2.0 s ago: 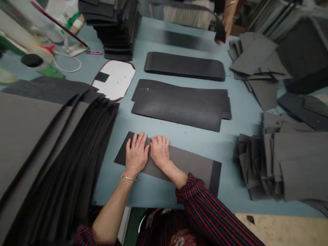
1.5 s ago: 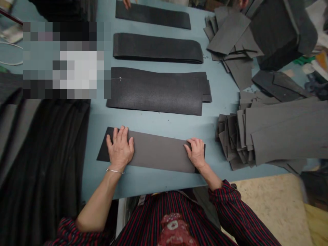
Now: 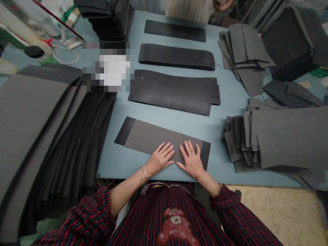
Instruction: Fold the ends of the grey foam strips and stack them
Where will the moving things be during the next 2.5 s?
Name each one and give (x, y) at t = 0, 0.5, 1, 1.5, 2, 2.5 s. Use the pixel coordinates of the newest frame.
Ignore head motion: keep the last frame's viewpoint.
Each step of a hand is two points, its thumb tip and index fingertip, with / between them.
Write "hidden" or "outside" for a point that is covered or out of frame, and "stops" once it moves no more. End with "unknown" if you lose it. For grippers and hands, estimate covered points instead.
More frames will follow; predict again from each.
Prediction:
dark red leather panel backed with grey foam: (162, 142) (163, 144) (162, 145) (163, 164) (164, 185) (172, 179)
left hand: (173, 162)/(175, 152) (167, 161)/(168, 149) (163, 160)/(164, 149) (164, 191)/(166, 171) (160, 167)/(160, 159) (178, 160)/(177, 159)
right hand: (177, 162)/(180, 146) (177, 162)/(181, 147) (175, 161)/(180, 147) (188, 186)/(181, 172) (196, 185)/(187, 169) (191, 172)/(182, 159)

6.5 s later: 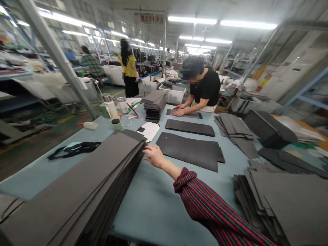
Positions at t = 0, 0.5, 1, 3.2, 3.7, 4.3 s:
dark red leather panel backed with grey foam: (79, 188) (108, 163) stops
black leather panel: (188, 151) (189, 147) (194, 155) (271, 227) hidden hidden
grey foam strip: (297, 205) (297, 205) (297, 205) (297, 205) (287, 201) (279, 198)
right hand: (146, 156)/(146, 150) (187, 160)/(188, 153) (195, 170)/(192, 168) outside/(314, 239) (327, 244)/outside outside

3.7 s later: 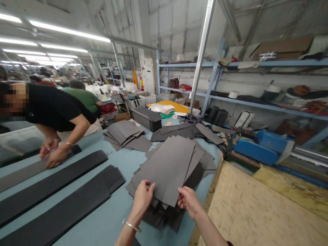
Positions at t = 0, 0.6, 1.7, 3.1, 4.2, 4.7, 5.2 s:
grey foam strip: (167, 167) (164, 170) (165, 165) (170, 168) (157, 175) outside outside
grey foam strip: hidden hidden (170, 167) (172, 166) (169, 145) (168, 153) (168, 160)
left hand: (153, 183)/(150, 183) (157, 183)/(153, 185) (153, 178)/(153, 182) (165, 153)/(166, 155) (139, 160)/(142, 164) unknown
right hand: (178, 186)/(181, 191) (189, 159)/(189, 161) (187, 138)/(188, 136) (168, 154)/(169, 155) (178, 145)/(175, 138) unknown

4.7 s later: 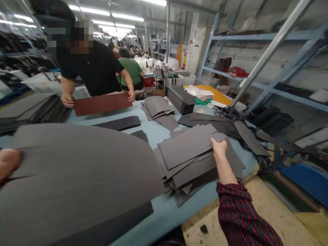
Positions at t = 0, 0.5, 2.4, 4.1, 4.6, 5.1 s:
grey foam strip: (118, 197) outside (72, 236) (70, 234) (72, 238) (73, 237)
grey foam strip: (193, 140) (188, 147) stops

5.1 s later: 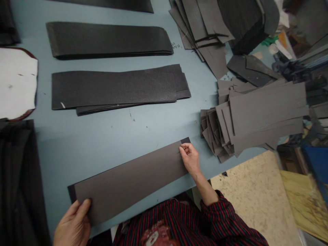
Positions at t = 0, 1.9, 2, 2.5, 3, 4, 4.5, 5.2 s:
grey foam strip: (133, 181) (151, 173) (150, 173) (128, 168) stops
right hand: (181, 148)/(182, 146) (176, 148)/(181, 145) (175, 147)/(179, 144) (183, 148)/(178, 144) (187, 157)/(181, 151) (182, 164)/(181, 153) (181, 164)/(181, 153) (182, 162)/(182, 159)

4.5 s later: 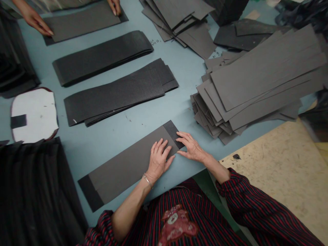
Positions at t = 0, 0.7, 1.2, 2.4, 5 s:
grey foam strip: (132, 164) (132, 164) (132, 164) (132, 164) (137, 170)
left hand: (173, 156)/(172, 148) (173, 155)/(175, 152) (162, 133)/(160, 129) (138, 189)/(139, 187) unknown
right hand: (178, 151)/(176, 141) (179, 150)/(178, 147) (178, 151)/(179, 147) (137, 148)/(135, 142) (87, 162)/(94, 157)

